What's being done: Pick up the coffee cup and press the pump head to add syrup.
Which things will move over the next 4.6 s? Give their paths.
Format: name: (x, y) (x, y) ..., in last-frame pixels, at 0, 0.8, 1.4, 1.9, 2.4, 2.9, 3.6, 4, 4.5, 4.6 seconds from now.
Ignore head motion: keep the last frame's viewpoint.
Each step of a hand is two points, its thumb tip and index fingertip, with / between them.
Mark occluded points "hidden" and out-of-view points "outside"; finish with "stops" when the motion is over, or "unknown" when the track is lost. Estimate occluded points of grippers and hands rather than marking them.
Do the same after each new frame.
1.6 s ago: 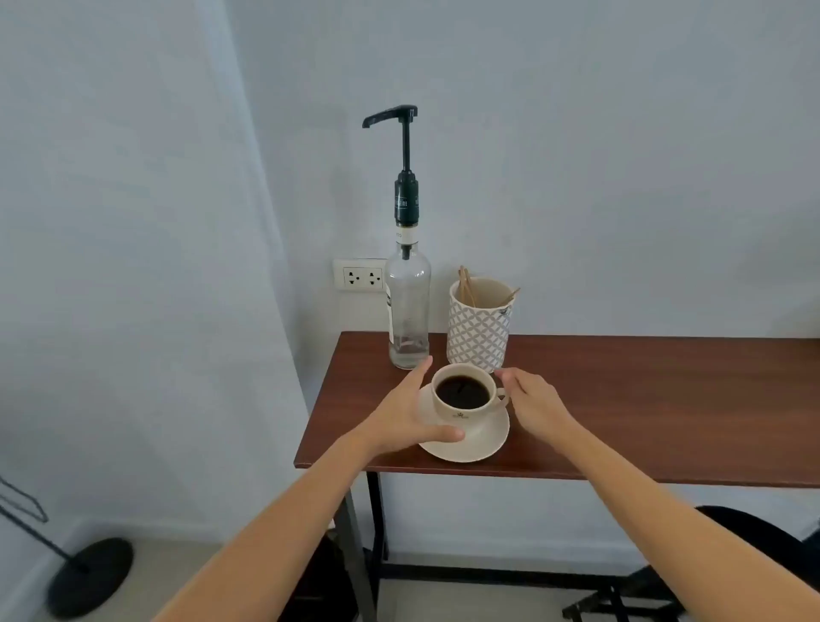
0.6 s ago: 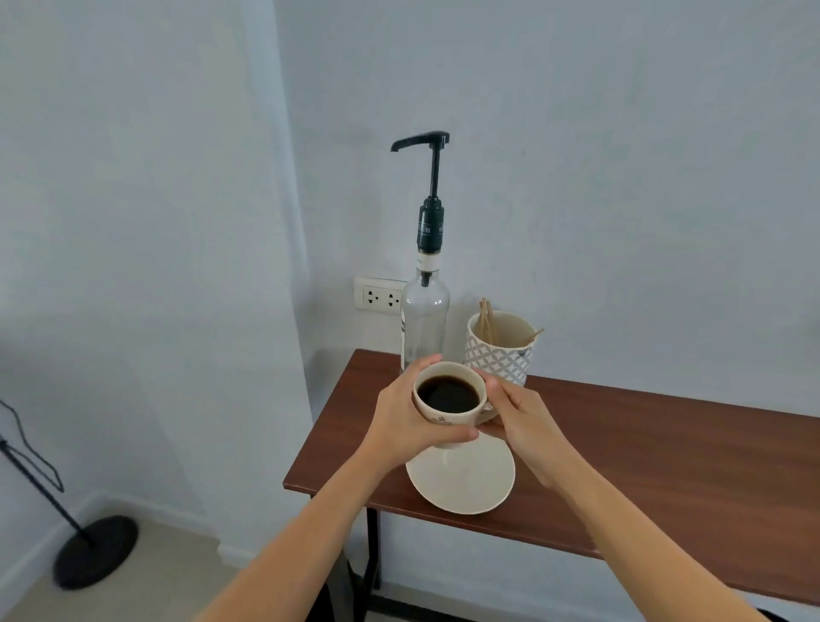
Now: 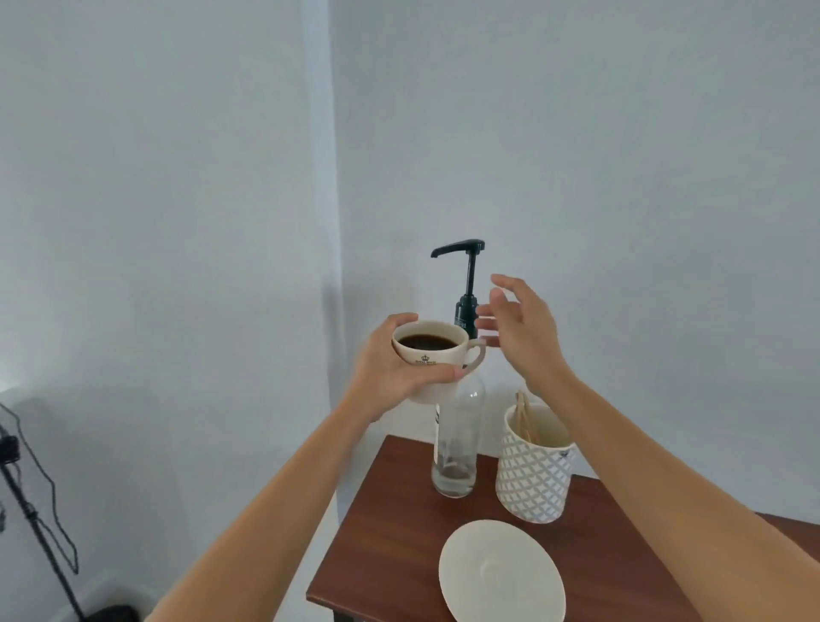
white coffee cup: (430, 359) (414, 302) stops
left hand: (465, 377)/(422, 320) (443, 309)/(410, 267) stops
right hand: (495, 289)/(488, 275) (458, 234)/(451, 246) (465, 244)/(455, 254) (467, 246)/(456, 254) (469, 248)/(459, 257) (471, 250)/(459, 260) (467, 240)/(458, 252) (469, 243)/(457, 253) stops

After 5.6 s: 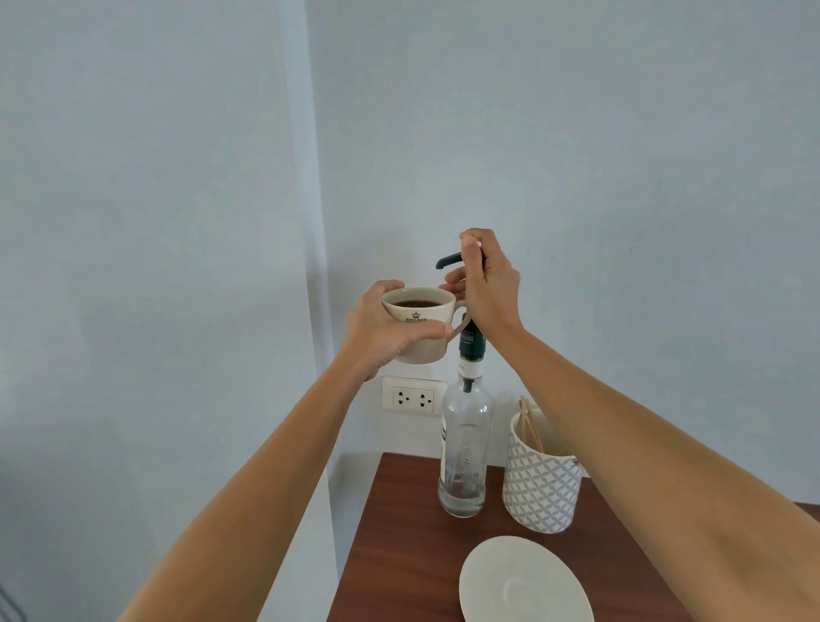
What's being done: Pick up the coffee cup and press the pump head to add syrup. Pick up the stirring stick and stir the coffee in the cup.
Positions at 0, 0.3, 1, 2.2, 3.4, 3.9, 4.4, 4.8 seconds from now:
white coffee cup: (419, 323) (425, 333) (505, 500) (533, 585) stops
wooden stirring stick: hidden hidden hidden hidden (589, 578) (588, 558) (568, 555) (583, 552)
left hand: (458, 329)/(410, 286) (466, 344)/(415, 292) (552, 548)/(502, 456) outside/(518, 524) outside/(505, 530) stops
right hand: (471, 238)/(459, 245) (503, 252)/(502, 246) (557, 465)/(523, 467) (623, 481)/(611, 467) (590, 548)/(592, 566) (580, 535)/(578, 555) (562, 533)/(558, 553) (574, 529)/(574, 552)

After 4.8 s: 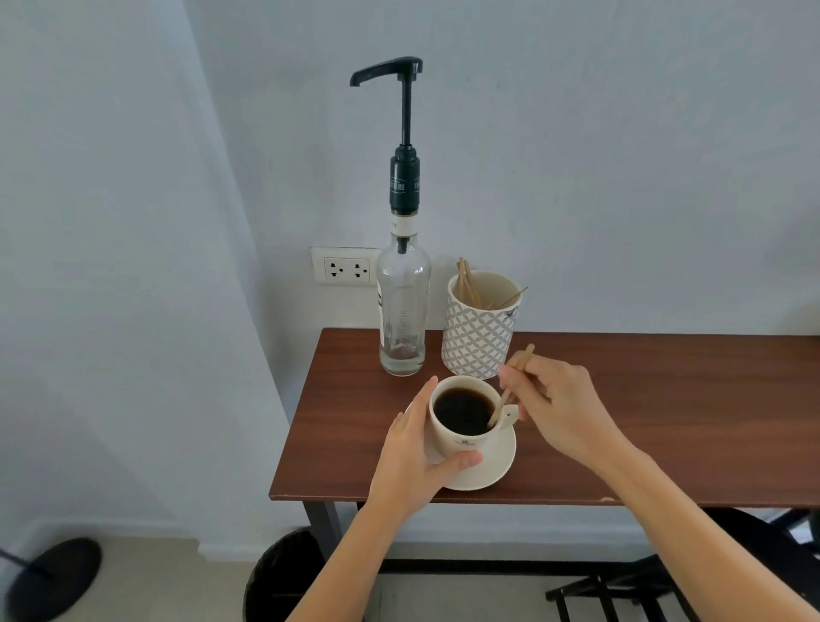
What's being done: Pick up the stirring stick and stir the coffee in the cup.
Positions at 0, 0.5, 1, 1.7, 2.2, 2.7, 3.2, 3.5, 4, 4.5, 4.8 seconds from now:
wooden stirring stick: (510, 387) (502, 389) (490, 394) (486, 380) (501, 379) (502, 384) (473, 394) (501, 380) (490, 387) (475, 386) (512, 377)
right hand: (504, 369)/(502, 388) (495, 368)/(496, 390) (479, 374)/(482, 397) (479, 361)/(484, 379) (493, 360)/(496, 380) (493, 364)/(495, 386) (466, 377)/(468, 397) (492, 355)/(497, 377) (486, 361)/(489, 384) (476, 362)/(473, 384) (510, 351)/(508, 377)

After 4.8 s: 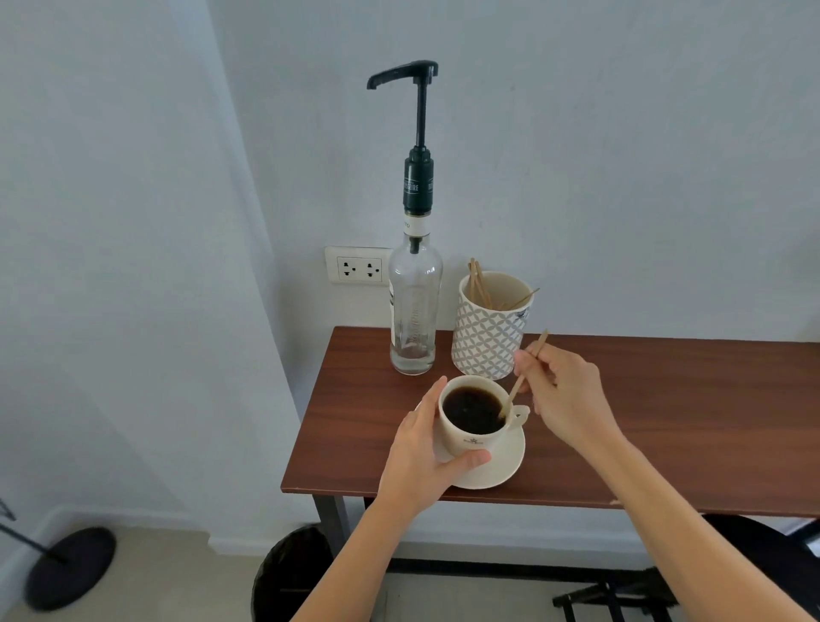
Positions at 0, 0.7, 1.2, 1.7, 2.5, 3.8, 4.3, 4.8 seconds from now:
wooden stirring stick: (521, 377) (493, 370) (507, 374) (518, 380) (514, 372) (517, 376) (492, 386) (470, 379)
right hand: (520, 351)/(518, 377) (489, 352)/(489, 371) (503, 352)/(507, 370) (511, 358)/(514, 381) (508, 349)/(513, 370) (509, 352)/(514, 375) (491, 357)/(491, 380) (467, 356)/(469, 375)

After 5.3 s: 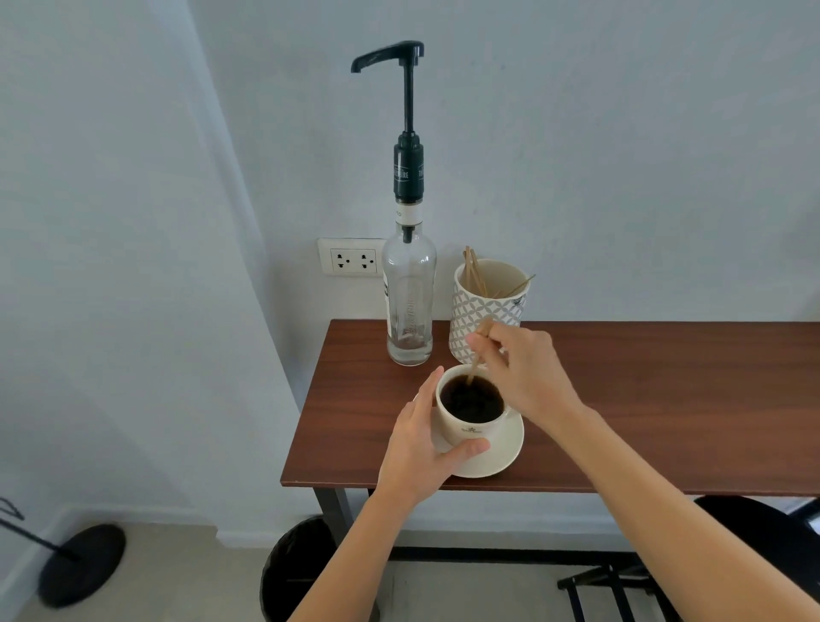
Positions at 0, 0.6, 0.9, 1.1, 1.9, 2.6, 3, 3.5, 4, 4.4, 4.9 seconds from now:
wooden stirring stick: (478, 355) (497, 364) (493, 357) (486, 373) (498, 371) (508, 352) (512, 348) (511, 363) (488, 372) (491, 373) (497, 366)
right hand: (471, 335)/(476, 353) (485, 344)/(493, 366) (485, 336)/(497, 360) (478, 351)/(483, 375) (491, 347)/(497, 373) (507, 325)/(506, 345) (511, 323)/(508, 346) (505, 336)/(507, 360) (486, 346)/(485, 367) (485, 347)/(489, 372) (494, 341)/(496, 362)

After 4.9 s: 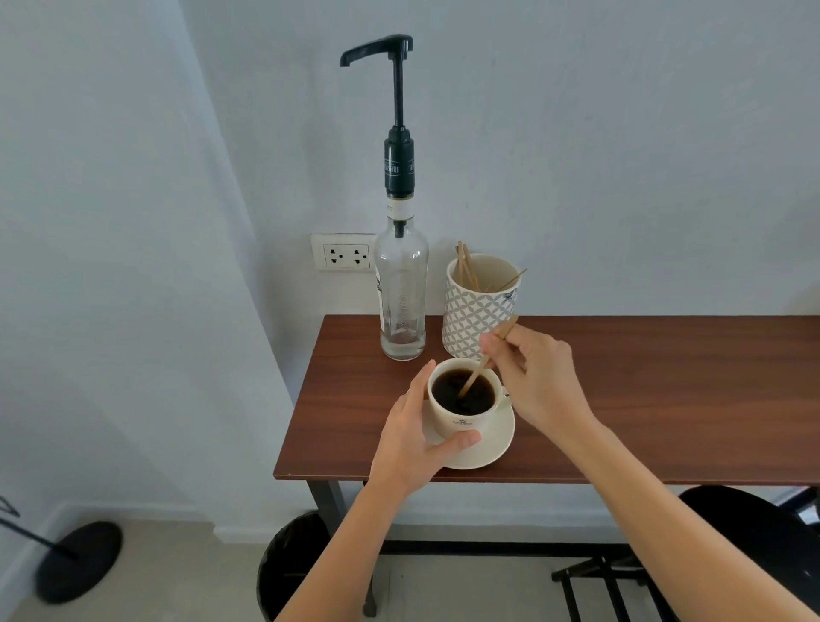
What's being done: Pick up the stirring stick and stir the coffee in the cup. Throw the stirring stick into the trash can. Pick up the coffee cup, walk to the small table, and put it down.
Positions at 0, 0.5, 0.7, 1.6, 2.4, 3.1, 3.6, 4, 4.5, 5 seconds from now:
white coffee cup: (464, 398) (464, 398) (464, 398) (464, 398) (464, 398) (464, 398) (463, 426) (467, 452) (446, 458) outside
white saucer: (468, 426) (468, 426) (468, 426) (468, 426) (468, 426) (468, 426) (458, 448) (462, 472) (442, 479) outside
wooden stirring stick: (487, 359) (534, 337) (555, 334) (238, 484) hidden hidden hidden hidden hidden hidden
left hand: (481, 432)/(439, 363) (492, 436)/(447, 357) (474, 441)/(420, 350) (206, 387)/(195, 355) (217, 365)/(213, 326) (449, 446)/(418, 387) (442, 477)/(419, 405) (432, 504)/(421, 420) (411, 506)/(382, 432) outside
right hand: (484, 334)/(487, 355) (550, 306)/(535, 328) (590, 298)/(571, 321) (244, 470)/(244, 477) (230, 391)/(241, 384) (508, 415)/(512, 398) (502, 455)/(509, 436) (480, 502)/(504, 448) (475, 513)/(487, 447) outside/(304, 549)

